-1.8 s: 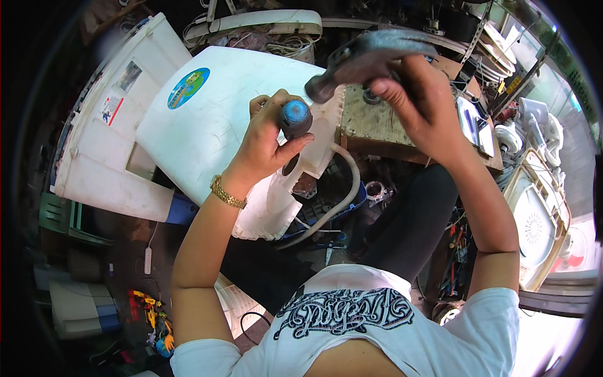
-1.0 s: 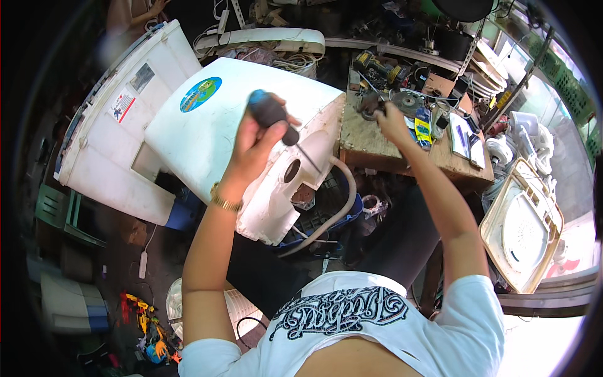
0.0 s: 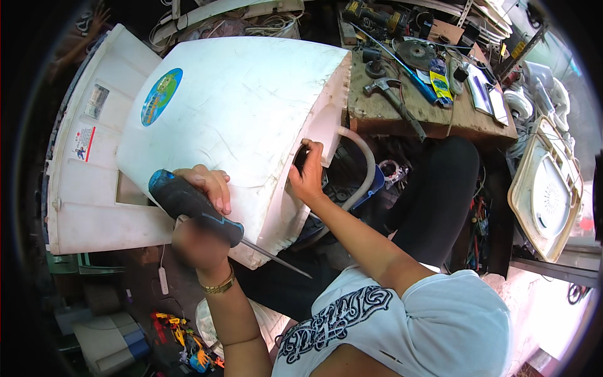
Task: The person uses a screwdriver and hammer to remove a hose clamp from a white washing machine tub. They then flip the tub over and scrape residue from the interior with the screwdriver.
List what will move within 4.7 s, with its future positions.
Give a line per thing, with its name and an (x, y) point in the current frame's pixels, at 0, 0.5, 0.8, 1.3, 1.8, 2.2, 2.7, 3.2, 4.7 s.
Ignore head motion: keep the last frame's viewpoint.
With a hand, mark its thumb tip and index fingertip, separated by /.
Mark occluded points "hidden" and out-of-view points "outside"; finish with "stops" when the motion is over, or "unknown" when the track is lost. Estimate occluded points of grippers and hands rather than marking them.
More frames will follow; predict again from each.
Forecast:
black and blue screwdriver: (217, 224) (222, 241) (230, 233) (232, 230) (234, 227) (233, 225) (229, 222) (231, 222) (233, 219)
white plastic washing machine tub: (236, 137) (236, 146) (242, 139) (245, 136) (252, 130) (249, 124) (242, 134) (244, 133) (240, 129)
right hand: (284, 164)/(304, 139) (299, 146)/(307, 140) (289, 166)/(306, 141) (290, 157)/(305, 134) (289, 147)/(301, 157) (297, 146)/(296, 152) (291, 158)/(304, 152) (285, 159)/(304, 143) (299, 152)/(299, 148)

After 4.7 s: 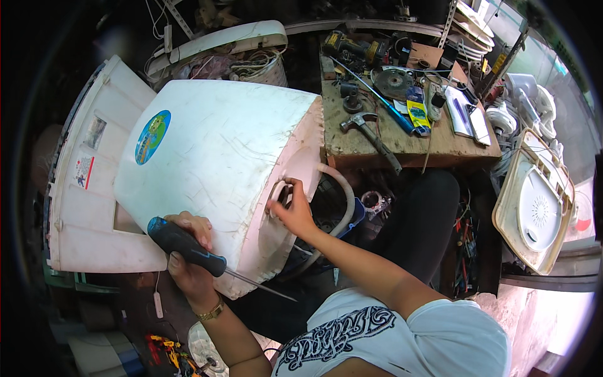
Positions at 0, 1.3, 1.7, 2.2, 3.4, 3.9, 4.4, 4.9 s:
claw hammer: (374, 140) (374, 140) (374, 140) (367, 130) (299, 202) (362, 165) (397, 138) (407, 147)
black and blue screwdriver: (207, 261) (446, 126) (383, 109) (387, 116) stops
white plastic washing machine tub: (221, 174) (229, 210) (229, 210) (233, 188) (242, 189) (233, 189) (228, 176) (220, 174)
left hand: (174, 257)/(188, 222) (439, 300)/(435, 286) (309, 159)/(317, 119) (265, 183)/(262, 133) (260, 177)/(261, 131) (239, 170)/(241, 132) (139, 124)/(129, 130) (109, 114)/(110, 129)
right hand: (279, 191)/(282, 185) (463, 128)/(463, 126) (382, 111)/(393, 105) (366, 135)/(372, 126) (290, 209)/(293, 207) (346, 171)/(353, 160) (391, 136)/(385, 122) (336, 120)/(327, 109)

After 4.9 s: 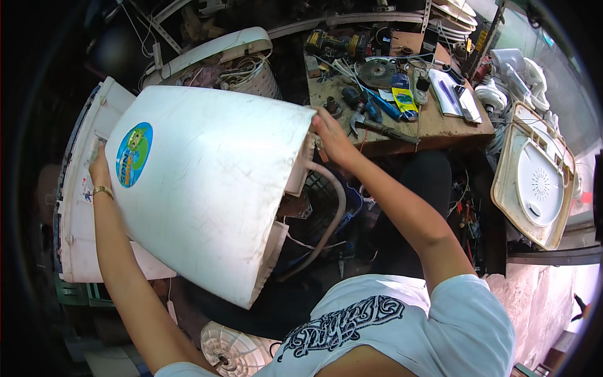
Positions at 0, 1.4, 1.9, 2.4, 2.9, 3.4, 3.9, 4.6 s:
white plastic washing machine tub: (212, 184) (232, 201) (237, 203) (177, 244) (197, 233) (203, 230) (225, 198) (222, 212)
left hand: (101, 140)/(105, 154) (136, 239)/(118, 196) (154, 319)/(114, 291) (73, 203)/(69, 147) (125, 141)/(131, 93) (153, 151)/(150, 105) (97, 134)/(90, 74) (63, 309)/(53, 304)
right hand: (311, 117)/(304, 109) (399, 243)/(388, 263) (295, 84)/(301, 66) (313, 97)/(329, 97) (352, 101)/(347, 93) (354, 102)/(350, 95) (354, 98)/(352, 90) (346, 103)/(343, 93)

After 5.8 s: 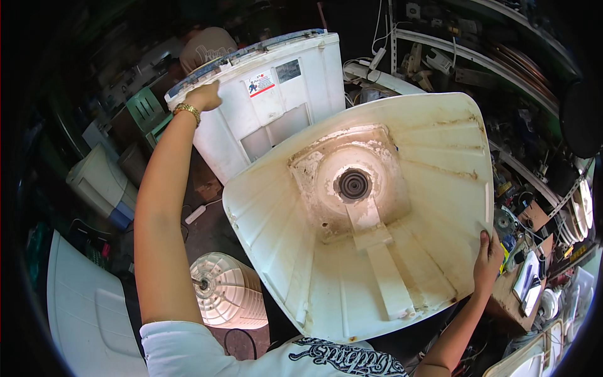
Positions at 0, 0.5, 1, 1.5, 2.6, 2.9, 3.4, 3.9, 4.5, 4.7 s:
black and blue screwdriver: hidden hidden hidden hidden (484, 231) (483, 234) (521, 272) (411, 197) (379, 165) (385, 176)
white plastic washing machine tub: (366, 215) (369, 205) (380, 204) (378, 213) (417, 227) (421, 221) (387, 208) (384, 216) (374, 215) (376, 215)
left hand: (215, 98)/(216, 80) (239, 138)/(272, 109) (284, 139)/(304, 115) (372, 78)/(380, 84) (424, 132)/(424, 91) (435, 127)/(437, 98) (440, 86)/(451, 109) (448, 104)/(451, 129) (399, 108)/(396, 122) (406, 116)/(401, 133)
right hand: (485, 231)/(486, 225) (481, 258)/(490, 249) (486, 231)/(490, 223) (480, 249)/(482, 240) (472, 241)/(483, 237) (479, 242)/(486, 241) (513, 293)/(520, 275) (419, 211)/(414, 195) (384, 159)/(383, 160) (381, 151)/(379, 153)

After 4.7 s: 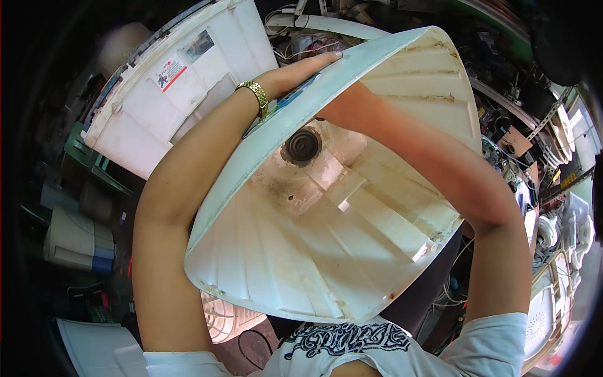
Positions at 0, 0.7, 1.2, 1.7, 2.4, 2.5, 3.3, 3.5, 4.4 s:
black and blue screwdriver: (330, 132) (359, 162) (366, 173) (350, 194) (342, 207) (341, 206) (355, 165) (328, 211) (320, 228)
left hand: (337, 55)/(336, 76) (328, 54)/(333, 73) (329, 51)/(334, 69) (329, 51)/(330, 63) (321, 51)/(328, 69) (320, 50)/(328, 68) (319, 54)/(324, 75) (321, 50)/(329, 68) (319, 54)/(326, 68)
right hand: (317, 103)/(315, 106) (369, 177)/(364, 158) (373, 180)/(371, 168) (363, 207)/(348, 191) (350, 222)/(337, 205) (347, 221)/(336, 204) (357, 174)/(343, 164) (324, 219)/(323, 199) (287, 158)/(291, 134)

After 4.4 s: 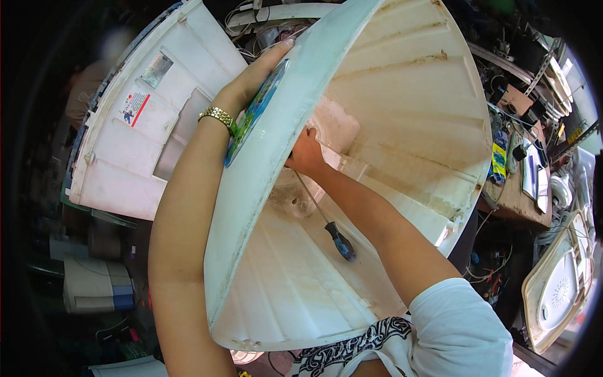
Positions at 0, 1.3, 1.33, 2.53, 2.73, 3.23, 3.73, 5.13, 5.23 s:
black and blue screwdriver: (331, 227) (321, 212) (321, 212) (322, 219) (325, 208) (327, 200) (332, 196) (344, 153) (342, 152)
white plastic washing machine tub: (339, 174) (326, 167) (326, 167) (307, 167) (310, 168) (317, 171) (322, 164) (327, 170) (328, 168)
left hand: (292, 41)/(304, 55) outside (430, 8)/(406, 4) (293, 159)/(286, 127) (294, 159)/(287, 128) (296, 159)/(283, 133) (289, 148)/(270, 138) (281, 145)/(276, 146) (281, 145)/(277, 146)
right hand: (282, 160)/(281, 133) (311, 202)/(305, 203) (308, 204)/(303, 205) (316, 202)/(309, 195) (321, 195)/(315, 186) (322, 187)/(315, 177) (326, 191)/(322, 174) (334, 155)/(335, 156) (332, 156)/(334, 156)

